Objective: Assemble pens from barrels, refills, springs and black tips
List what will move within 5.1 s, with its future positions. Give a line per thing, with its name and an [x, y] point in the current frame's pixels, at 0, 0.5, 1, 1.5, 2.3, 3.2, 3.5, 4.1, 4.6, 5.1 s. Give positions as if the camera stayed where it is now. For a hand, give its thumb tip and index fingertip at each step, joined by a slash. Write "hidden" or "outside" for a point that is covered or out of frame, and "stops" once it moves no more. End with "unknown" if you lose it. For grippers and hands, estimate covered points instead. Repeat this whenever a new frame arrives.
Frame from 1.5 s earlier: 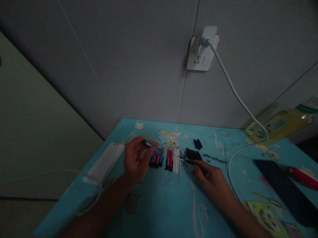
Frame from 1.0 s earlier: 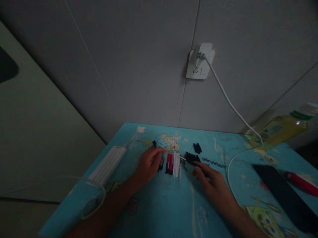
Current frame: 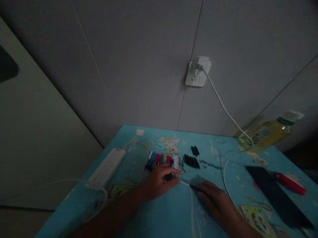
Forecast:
blue pen barrel with black clip: [170, 176] [165, 160] [155, 149] [159, 154] [179, 172] [180, 176] [181, 177] [178, 180] [162, 156] [163, 155]
small metal spring: hidden hidden hidden [178, 146] [187, 171] hidden hidden hidden hidden hidden
left hand: [179, 180]/[181, 175] [167, 160]/[163, 146] [160, 152]/[156, 143] [164, 154]/[160, 146] [177, 171]/[177, 170] [181, 180]/[182, 178] [181, 181]/[183, 179] [182, 185]/[183, 182] [166, 160]/[164, 152] [163, 157]/[165, 153]
right hand: [199, 193]/[191, 191] [192, 174]/[187, 169] [169, 146]/[169, 149] [181, 146]/[180, 148] [191, 170]/[187, 168] [191, 174]/[190, 172] [190, 176]/[187, 172] [189, 186]/[182, 176] [194, 186]/[194, 185] [194, 183]/[193, 186]

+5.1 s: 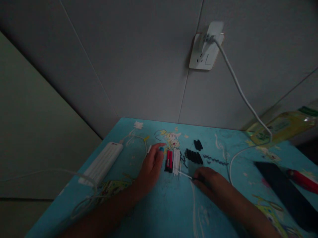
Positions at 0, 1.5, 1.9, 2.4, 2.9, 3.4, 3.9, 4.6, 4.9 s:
blue pen barrel with black clip: [162, 149] [179, 180] hidden hidden hidden hidden hidden hidden hidden
black pen grip with white refill: [196, 178] [186, 181] [184, 177] [183, 179] [185, 180] [186, 177] [183, 173] stops
left hand: [162, 152]/[165, 147] [180, 186]/[176, 181] [179, 184]/[177, 179] [180, 185]/[179, 178] [180, 185]/[179, 179] [180, 182]/[179, 176] [178, 177]/[179, 171] [177, 175]/[174, 176] [178, 176]/[175, 176]
right hand: [197, 181]/[196, 183] [187, 183]/[181, 182] [187, 181]/[182, 173] [187, 177]/[185, 181] [188, 178]/[189, 194] [192, 175]/[194, 189] [212, 162]/[213, 164] [197, 170]/[195, 171] [194, 172]/[192, 173]

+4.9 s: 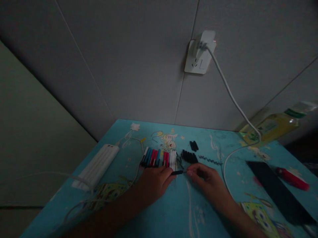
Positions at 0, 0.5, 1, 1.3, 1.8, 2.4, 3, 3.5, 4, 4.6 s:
blue pen barrel with black clip: hidden hidden hidden hidden hidden [173, 154] [167, 157] [169, 161] stops
black pen grip with white refill: [177, 173] [178, 173] [178, 174] [179, 175] [179, 175] [187, 164] [180, 169] [181, 177] stops
left hand: [174, 177]/[171, 177] [174, 178]/[173, 173] [173, 180]/[174, 171] [171, 177]/[175, 171] [170, 175]/[177, 169] [170, 171]/[177, 160] [163, 154]/[168, 155] [166, 157]/[172, 157] [164, 156]/[161, 146] [164, 157]/[161, 147]
right hand: [190, 173]/[188, 174] [188, 173]/[185, 176] [186, 177]/[185, 180] [183, 179]/[182, 180] [184, 181]/[182, 181] [192, 171]/[189, 181] [184, 177]/[180, 177] [185, 177]/[185, 202] [182, 179]/[180, 194] [182, 181]/[178, 197]

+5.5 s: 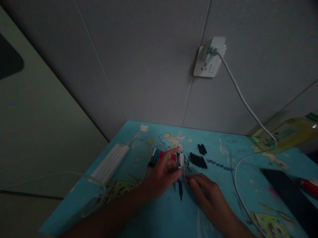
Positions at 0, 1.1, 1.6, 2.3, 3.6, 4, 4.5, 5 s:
blue pen barrel with black clip: [179, 171] [180, 171] [177, 166] [178, 169] [222, 138] stops
black pen grip with white refill: [181, 190] [179, 194] [176, 186] [179, 190] hidden [226, 148] stops
left hand: [182, 172]/[178, 151] [182, 174]/[181, 153] [179, 169]/[178, 150] [179, 168]/[176, 149] [178, 179]/[184, 176] [174, 172]/[179, 170] [171, 167]/[175, 163] [172, 170]/[174, 167]
right hand: [191, 182]/[183, 181] [192, 183]/[187, 188] [192, 182]/[185, 182] [190, 183]/[183, 181] [227, 147]/[230, 150] [212, 158]/[210, 158] [187, 179]/[183, 177] [190, 177]/[189, 181]

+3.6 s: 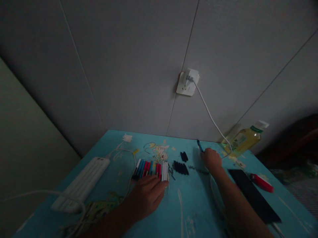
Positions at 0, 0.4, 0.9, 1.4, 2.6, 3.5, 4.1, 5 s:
red pen barrel with black clip: [160, 169] [160, 169] [160, 169] [160, 169] [162, 175] [167, 178] [169, 179] [162, 172]
left hand: [163, 189]/[169, 185] [159, 182]/[164, 179] [156, 177]/[160, 173] [157, 181]/[159, 177] [158, 183]/[157, 181] [167, 185]/[168, 179] [166, 185]/[170, 179] [161, 177]/[164, 175]
right hand: [204, 153]/[206, 155] [192, 164]/[191, 165] [171, 188]/[168, 186] [174, 185]/[173, 189] [179, 189]/[176, 192] [169, 193]/[166, 193] [178, 183]/[173, 176] [168, 150]/[169, 151]

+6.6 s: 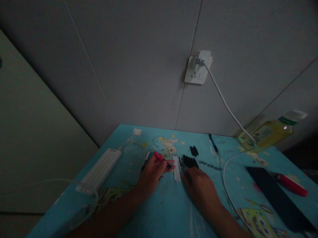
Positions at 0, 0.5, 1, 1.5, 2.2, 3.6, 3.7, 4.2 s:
red pen barrel with black clip: [160, 158] [164, 162] [168, 170] [166, 168] hidden [177, 180] [177, 179] hidden
white pen refill: [180, 167] [181, 166] [183, 166] [184, 166] [190, 163] hidden hidden hidden
left hand: [168, 161]/[165, 160] [170, 166]/[167, 165] [173, 177]/[174, 169] [171, 173]/[171, 162] [175, 177]/[177, 178] [180, 184]/[179, 186] [181, 185]/[179, 189] [175, 181]/[171, 190]
right hand: [185, 176]/[186, 178] [188, 174]/[188, 178] [191, 174]/[190, 178] [195, 174]/[193, 178] [194, 169]/[188, 167] [182, 179]/[180, 180] [180, 181]/[179, 184] [189, 170]/[186, 167]

